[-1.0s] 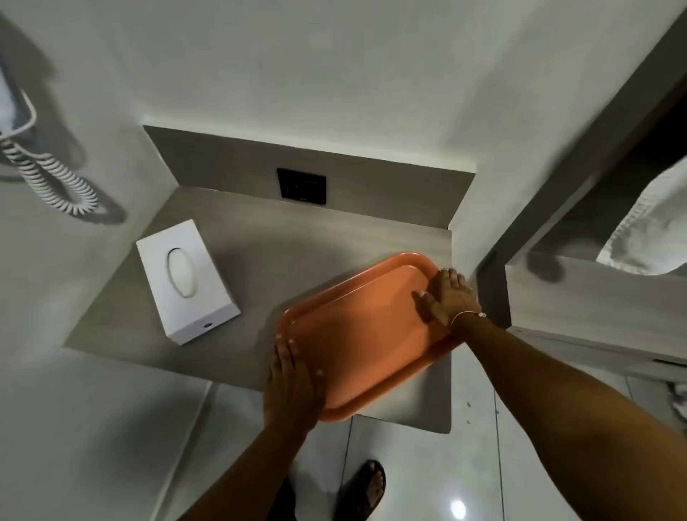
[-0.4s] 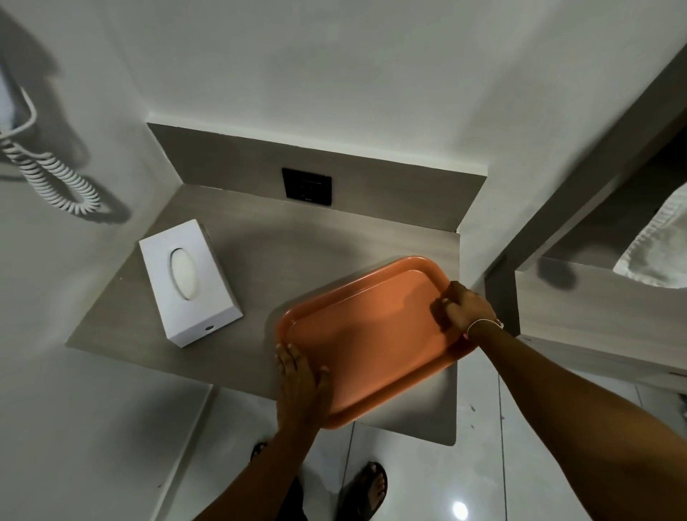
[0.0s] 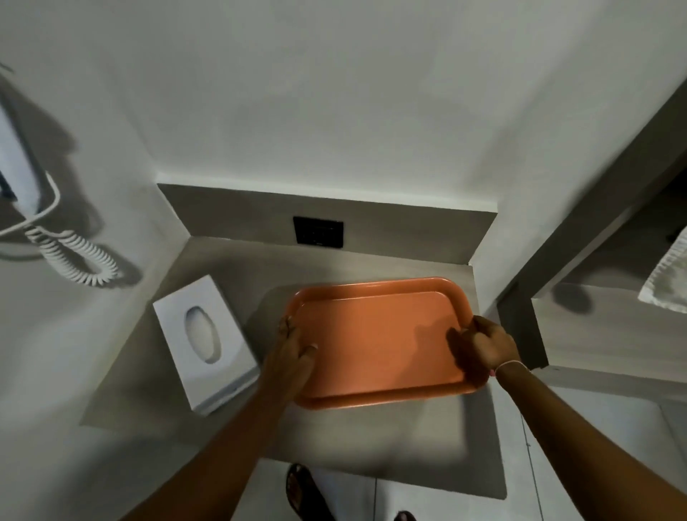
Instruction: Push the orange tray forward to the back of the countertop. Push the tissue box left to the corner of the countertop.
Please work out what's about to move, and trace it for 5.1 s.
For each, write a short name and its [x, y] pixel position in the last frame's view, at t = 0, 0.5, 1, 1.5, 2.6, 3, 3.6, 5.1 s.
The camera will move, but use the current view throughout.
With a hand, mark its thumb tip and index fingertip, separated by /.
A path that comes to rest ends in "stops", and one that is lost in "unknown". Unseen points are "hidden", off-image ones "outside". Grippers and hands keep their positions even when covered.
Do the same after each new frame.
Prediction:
orange plastic tray: [381, 343] [359, 314] [358, 312] [360, 301] [364, 296] stops
white tissue box: [205, 343] [205, 343] [205, 343] [205, 343] [210, 342] [210, 344] [202, 303] [190, 280]
left hand: [313, 344]/[298, 321] [297, 299]/[292, 276] [307, 317]/[295, 289] [316, 364]/[306, 332] [188, 358]/[163, 343] [197, 360]/[167, 344] [168, 309]/[161, 284] [166, 370]/[145, 353]
right hand: [453, 331]/[458, 329] [434, 319]/[429, 315] [418, 327]/[437, 308] [385, 370]/[404, 340] [212, 338]/[212, 309] [219, 342]/[218, 312] [203, 307]/[214, 271] [194, 353]/[185, 322]

